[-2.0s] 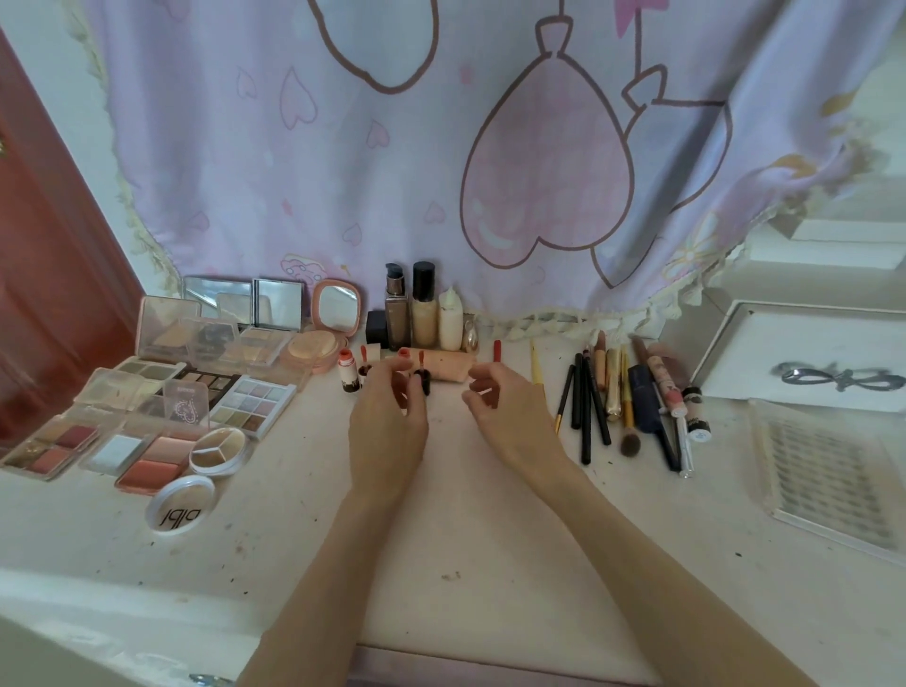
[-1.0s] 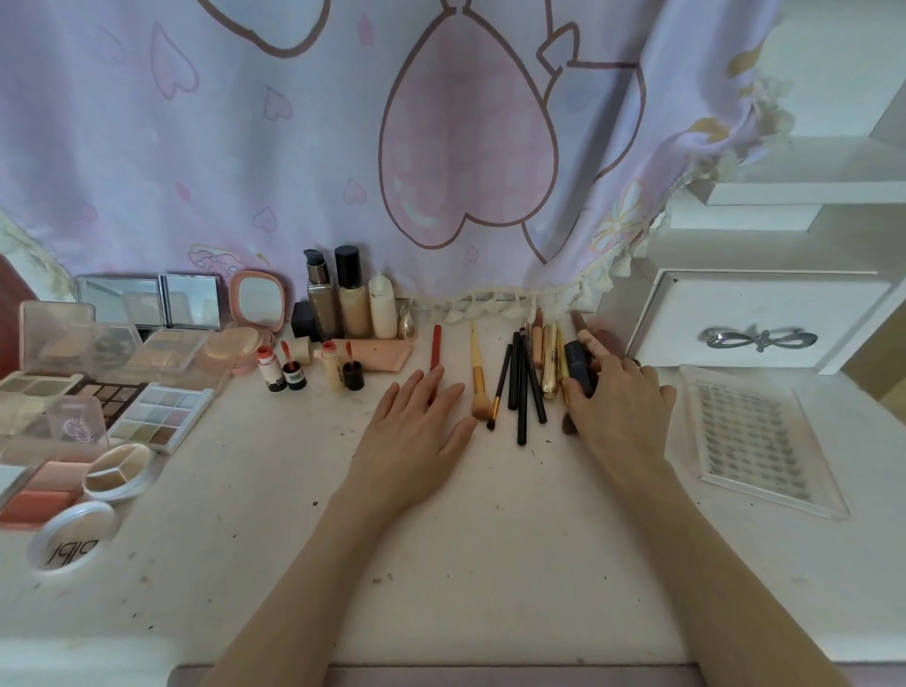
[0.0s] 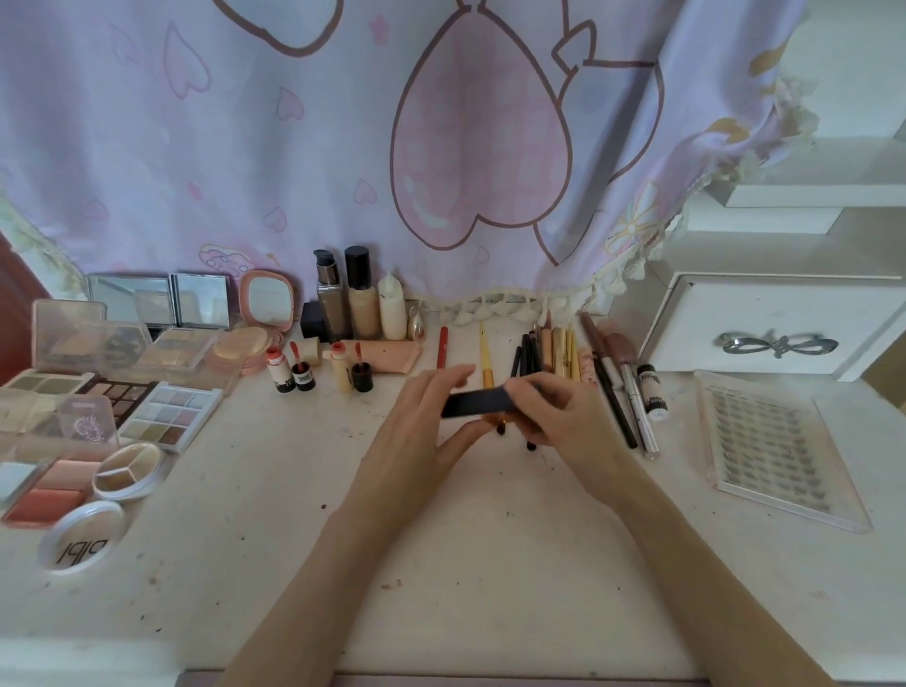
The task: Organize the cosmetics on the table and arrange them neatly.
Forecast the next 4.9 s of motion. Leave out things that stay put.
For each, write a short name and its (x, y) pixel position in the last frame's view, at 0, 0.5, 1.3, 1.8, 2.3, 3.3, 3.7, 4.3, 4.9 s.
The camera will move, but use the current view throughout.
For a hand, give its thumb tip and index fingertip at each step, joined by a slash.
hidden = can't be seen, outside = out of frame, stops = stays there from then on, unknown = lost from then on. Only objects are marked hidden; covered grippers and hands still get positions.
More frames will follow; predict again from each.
dark purple lipstick: (495, 401) (528, 375) (556, 354) (573, 350) (564, 350) (492, 317) (486, 324) (476, 325) (476, 325)
black lipstick cap: (459, 405) (427, 398) (469, 378) (510, 377) (486, 357) (463, 330) stops
red makeup pencil: (442, 350) (442, 350) (456, 345) (515, 347) (498, 351) stops
yellow-handled makeup brush: (487, 367) (487, 367) (487, 367) (526, 356) (515, 377) stops
left hand: (494, 423)/(475, 364) (457, 402)/(448, 378) (476, 379)/(466, 355) (518, 374)/(514, 364) (495, 354)/(478, 330) (466, 334)/(455, 327) (454, 330)/(450, 314) (460, 344)/(437, 302) (489, 386)/(475, 343)
right hand: (503, 385)/(493, 397) (536, 363)/(522, 382) (550, 363)/(538, 345) (563, 358)/(553, 342) (554, 355)/(558, 340) (490, 322)/(484, 309) (486, 331)/(478, 314) (490, 321)/(494, 293) (656, 380)/(667, 369)

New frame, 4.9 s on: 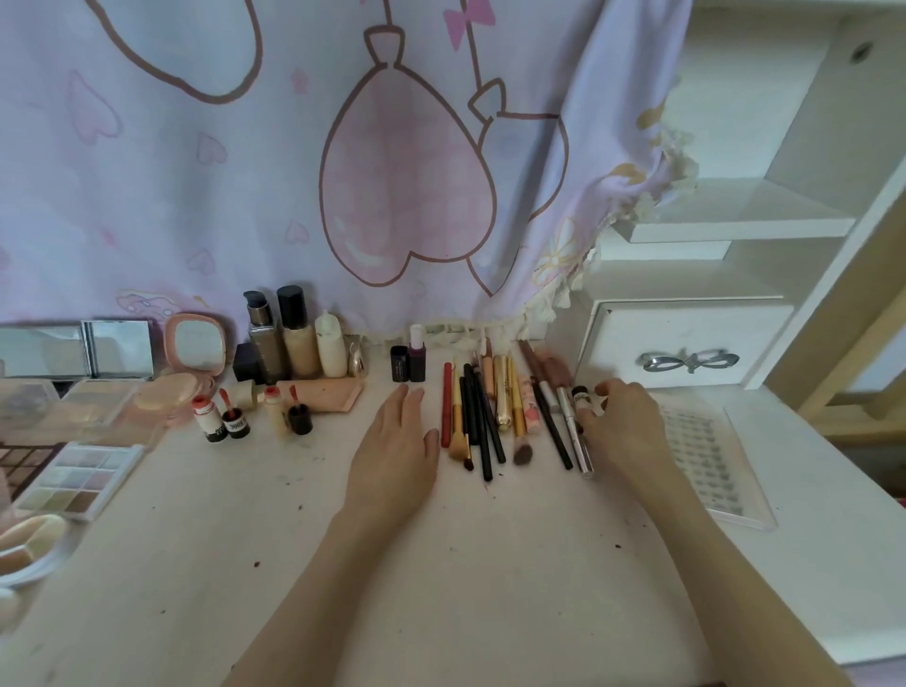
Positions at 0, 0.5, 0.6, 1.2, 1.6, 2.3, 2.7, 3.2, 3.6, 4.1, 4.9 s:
cream lip tint bottle with red neck: (585, 407) (562, 394) (516, 396) (423, 417) (401, 417) (427, 397) (425, 396) (415, 397) (396, 416) (410, 402) (383, 413)
black lip tint applicator cap: (580, 394) (514, 390) (497, 389) hidden hidden (390, 396) (383, 391) (378, 389) (374, 371) (414, 355) (461, 375)
left hand: (431, 419)/(415, 376) (432, 427)/(423, 387) (423, 416)/(414, 378) (393, 383)/(391, 410) (375, 382)/(392, 413) (402, 392)/(395, 389) (394, 392)/(387, 378) (367, 373)/(371, 372) (369, 379)/(369, 357) (412, 403)/(408, 388) (390, 408)/(388, 388)
right hand: (588, 401)/(598, 389) (557, 381)/(549, 386) (516, 383)/(501, 400) (425, 381)/(417, 420) (403, 408)/(407, 405) (432, 387)/(426, 394) (435, 389)/(426, 391) (428, 393)/(418, 393) (392, 429)/(388, 414) (422, 408)/(400, 400) (469, 372)/(463, 379)

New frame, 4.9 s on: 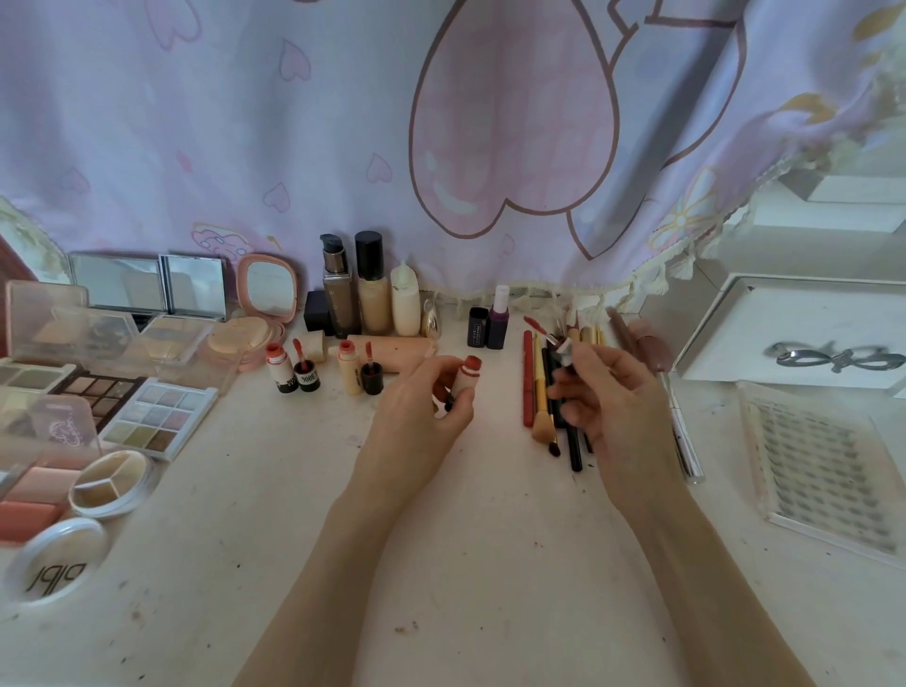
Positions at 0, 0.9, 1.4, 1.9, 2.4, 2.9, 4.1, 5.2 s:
cream lip tint bottle with red neck: (463, 382) (440, 369) stops
black lip tint applicator cap: (562, 350) (482, 364) (471, 373) (459, 376) stops
pink patterned lipstick: (624, 398) (624, 398) (624, 398) (624, 398) (624, 398) (630, 385) (570, 415) (591, 404)
pale pink lipstick cap: (617, 368) (617, 368) (617, 368) (617, 368) (617, 368) (624, 366) (524, 411) (540, 397)
left hand: (473, 378)/(471, 355) (441, 369)/(438, 368) (435, 373)/(437, 367) (426, 378)/(437, 363) (430, 368)/(419, 355) (546, 448)/(557, 400) (534, 409)/(527, 390) (503, 358)/(500, 414)
right hand: (571, 347)/(564, 355) (482, 365)/(469, 371) (469, 378)/(469, 359) (466, 378)/(465, 363) (498, 388)/(502, 365) (626, 372)/(632, 380) (560, 388)/(537, 414) (559, 392)/(555, 391)

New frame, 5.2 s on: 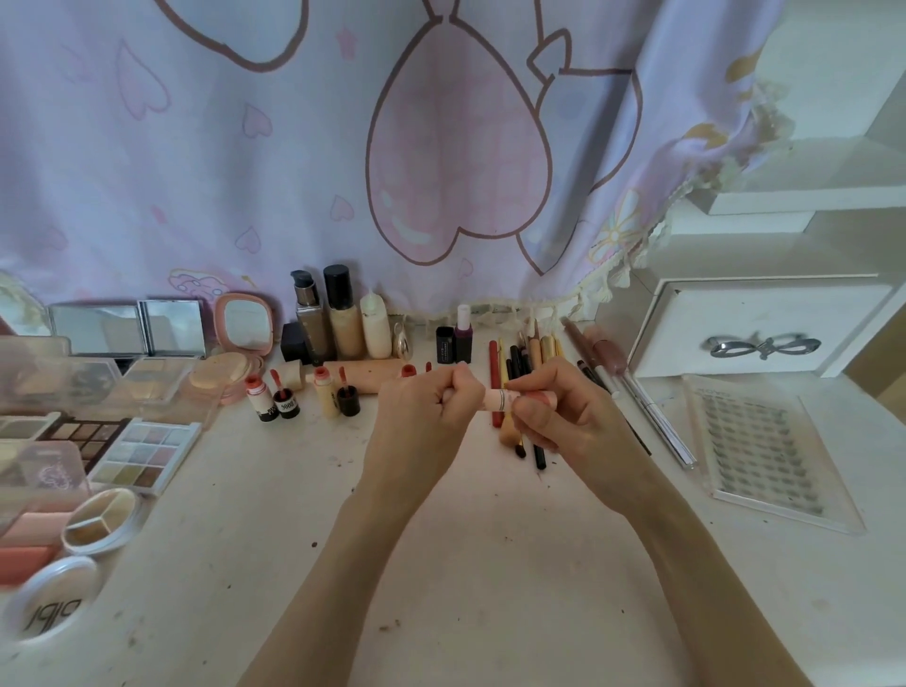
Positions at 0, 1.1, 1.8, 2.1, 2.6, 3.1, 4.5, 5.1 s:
pink patterned lipstick: (529, 402) (507, 325) (467, 339) (466, 335) (467, 335) hidden (464, 351) (464, 351)
pale pink lipstick cap: (490, 401) (419, 322) (437, 349) (442, 349) (445, 350) hidden (444, 360) (444, 360)
frosted pink lip gloss bottle: (610, 356) (610, 356) (610, 356) (610, 356) (610, 356) hidden (581, 369) (510, 427)
pink lip gloss applicator cap: hidden hidden hidden hidden hidden hidden (547, 373) (484, 431)
left hand: (461, 369)/(457, 419) (409, 315)/(409, 306) (444, 356)/(435, 336) (448, 351)/(442, 336) (450, 359)/(441, 336) (484, 312)/(482, 292) (509, 418)/(504, 374) (472, 396)/(466, 431)
right hand: (510, 396)/(508, 395) (494, 344)/(495, 326) (462, 362)/(460, 349) (467, 352)/(463, 346) (469, 352)/(469, 349) (566, 332)/(557, 332) (583, 357)/(574, 358) (511, 388)/(523, 437)

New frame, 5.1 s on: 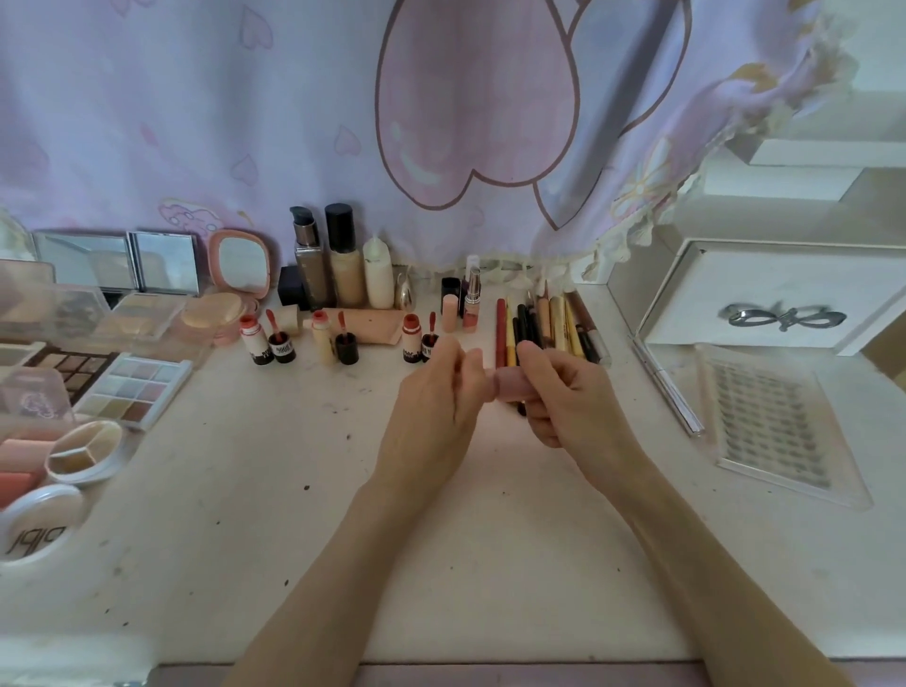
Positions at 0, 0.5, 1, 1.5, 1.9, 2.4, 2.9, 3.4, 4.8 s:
frosted pink lip gloss bottle: (515, 382) (545, 370) (535, 370) (524, 374) (509, 372) (490, 390) (482, 395) (411, 391) (270, 362)
pink lip gloss applicator cap: (488, 384) (497, 371) (487, 364) (474, 361) (451, 364) (451, 351) (454, 345) (346, 388) (235, 377)
left hand: (478, 347)/(470, 383) (511, 380)/(504, 361) (505, 369)/(495, 349) (490, 365)/(493, 337) (486, 346)/(466, 319) (464, 339)/(457, 318) (454, 336)/(462, 303) (365, 395)/(371, 367) (231, 362)/(243, 354)
right hand: (519, 342)/(528, 392) (547, 332)/(513, 366) (540, 340)/(504, 365) (533, 351)/(501, 369) (515, 374)/(495, 354) (485, 408)/(469, 371) (485, 407)/(455, 386) (399, 388)/(381, 386) (256, 351)/(271, 360)

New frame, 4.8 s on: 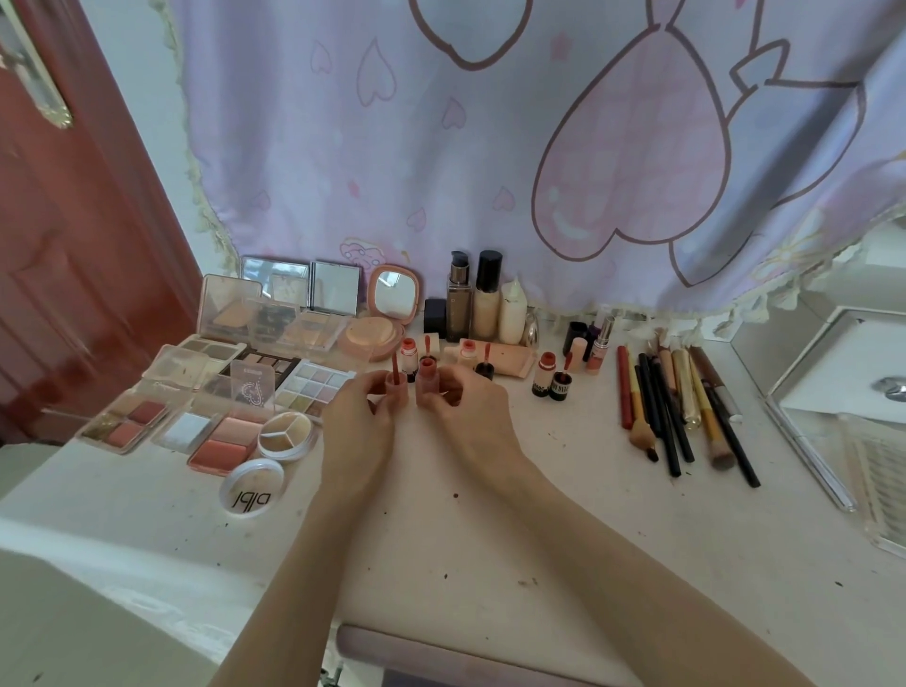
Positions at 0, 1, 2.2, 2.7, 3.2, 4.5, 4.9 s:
gold mascara tube: (685, 388) (685, 388) (698, 368) (681, 394) (701, 450) (693, 449) (653, 445)
left hand: (395, 377)/(400, 371) (474, 429)/(477, 409) (614, 441)/(607, 397) (621, 437)/(616, 375) (689, 466)/(666, 445) (676, 451)/(671, 433) (624, 402)/(617, 425)
right hand: (419, 370)/(423, 379) (523, 415)/(516, 390) (674, 358)/(704, 401) (708, 397)/(701, 417) (687, 424)/(679, 446) (730, 433)/(700, 455) (693, 456)/(676, 448)

